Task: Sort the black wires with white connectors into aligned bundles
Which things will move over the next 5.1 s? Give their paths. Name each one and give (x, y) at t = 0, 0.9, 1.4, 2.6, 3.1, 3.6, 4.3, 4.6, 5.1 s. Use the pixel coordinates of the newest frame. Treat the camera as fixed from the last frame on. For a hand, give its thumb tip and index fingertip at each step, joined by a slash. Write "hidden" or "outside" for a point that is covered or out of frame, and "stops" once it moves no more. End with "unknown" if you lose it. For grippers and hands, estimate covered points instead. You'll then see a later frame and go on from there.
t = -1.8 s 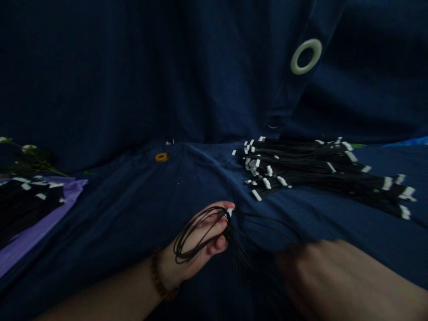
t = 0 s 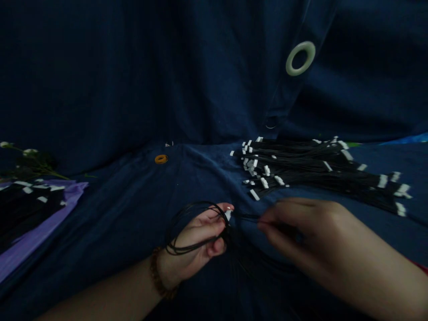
black wire bundle with white connectors: (227, 222) (227, 224) (229, 226) (228, 223) (222, 216) (223, 218) (228, 244) (221, 214) (226, 231)
left hand: (227, 223)/(231, 209) (230, 228)/(233, 211) (232, 231)/(234, 213) (231, 222)/(233, 211) (224, 218)/(225, 203) (226, 219)/(227, 204) (226, 254)/(233, 225) (223, 216)/(223, 202) (227, 236)/(227, 212)
right hand: (267, 226)/(261, 233) (265, 237)/(273, 251) (262, 239)/(270, 255) (254, 222)/(250, 226) (314, 260)/(335, 285) (297, 256)/(300, 274) (244, 235)/(239, 234) (262, 246)/(265, 262) (243, 247)/(239, 270)

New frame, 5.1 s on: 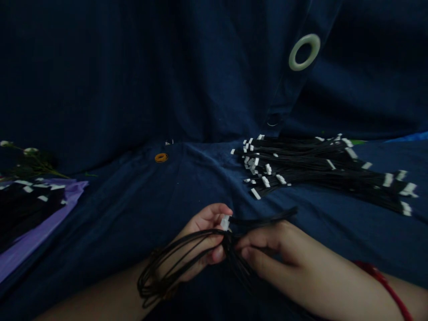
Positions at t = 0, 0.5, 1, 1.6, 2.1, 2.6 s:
black wire bundle with white connectors: (226, 232) (225, 220) (227, 221) (223, 217) (223, 221) (225, 227)
left hand: (227, 237)/(228, 212) (231, 224)/(230, 207) (234, 225)/(232, 206) (225, 220)/(227, 204) (222, 224)/(224, 204) (223, 234)/(226, 211)
right hand: (244, 248)/(240, 271) (239, 235)/(236, 242) (242, 238)/(239, 248) (333, 191)/(322, 194) (276, 229)/(286, 245) unknown

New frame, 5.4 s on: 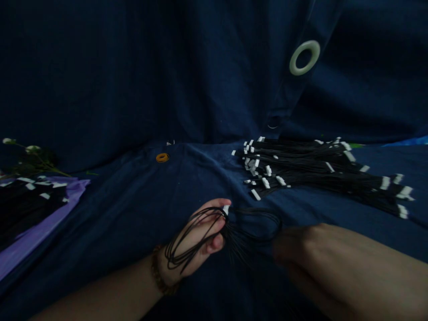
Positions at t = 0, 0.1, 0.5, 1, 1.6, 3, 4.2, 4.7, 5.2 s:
black wire bundle with white connectors: (225, 218) (225, 217) (225, 217) (224, 215) (228, 220) (225, 224) (228, 227) (230, 230) (230, 229)
left hand: (227, 220)/(227, 204) (228, 220)/(227, 204) (228, 219)/(227, 204) (226, 217)/(225, 203) (232, 225)/(233, 209) (225, 233)/(228, 209) (229, 234)/(233, 214) (231, 230)/(236, 215) (232, 229)/(236, 215)

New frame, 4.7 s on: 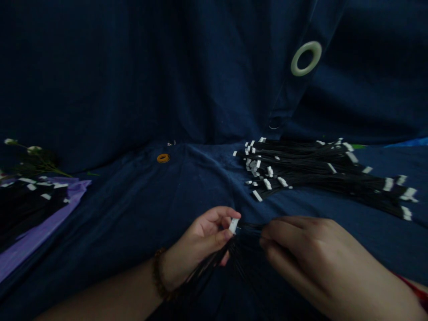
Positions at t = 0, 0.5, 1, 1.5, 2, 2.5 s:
black wire bundle with white connectors: (232, 232) (233, 231) (235, 232) (241, 239) stops
left hand: (234, 232)/(239, 216) (234, 231)/(238, 217) (237, 235)/(240, 221) (245, 243)/(247, 229) (244, 240)/(246, 226) (240, 241)/(242, 226)
right hand: (268, 243)/(273, 259) (267, 244)/(274, 265) (266, 246)/(268, 262) (264, 247)/(266, 257) (262, 247)/(265, 259) (263, 249)/(260, 260)

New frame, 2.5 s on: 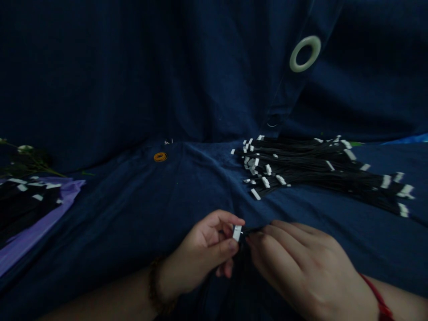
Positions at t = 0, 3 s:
black wire bundle with white connectors: (237, 237) (231, 229)
left hand: (237, 242)/(240, 226) (232, 232)/(230, 211)
right hand: (261, 250)/(258, 261) (242, 248)/(249, 272)

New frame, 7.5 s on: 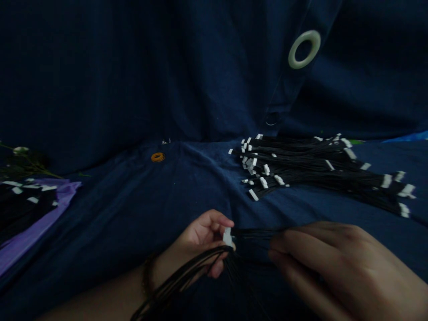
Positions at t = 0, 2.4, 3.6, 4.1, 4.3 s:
black wire bundle with white connectors: (228, 245) (228, 225) (226, 221) (229, 228) (232, 240)
left hand: (227, 250)/(229, 227) (235, 228)/(230, 214) (230, 227)/(227, 213) (232, 233)/(229, 217) (234, 244)/(232, 224)
right hand: (284, 257)/(277, 268) (244, 249)/(239, 264) (360, 166)/(329, 188) (281, 240)/(281, 240) (266, 252)/(263, 260)

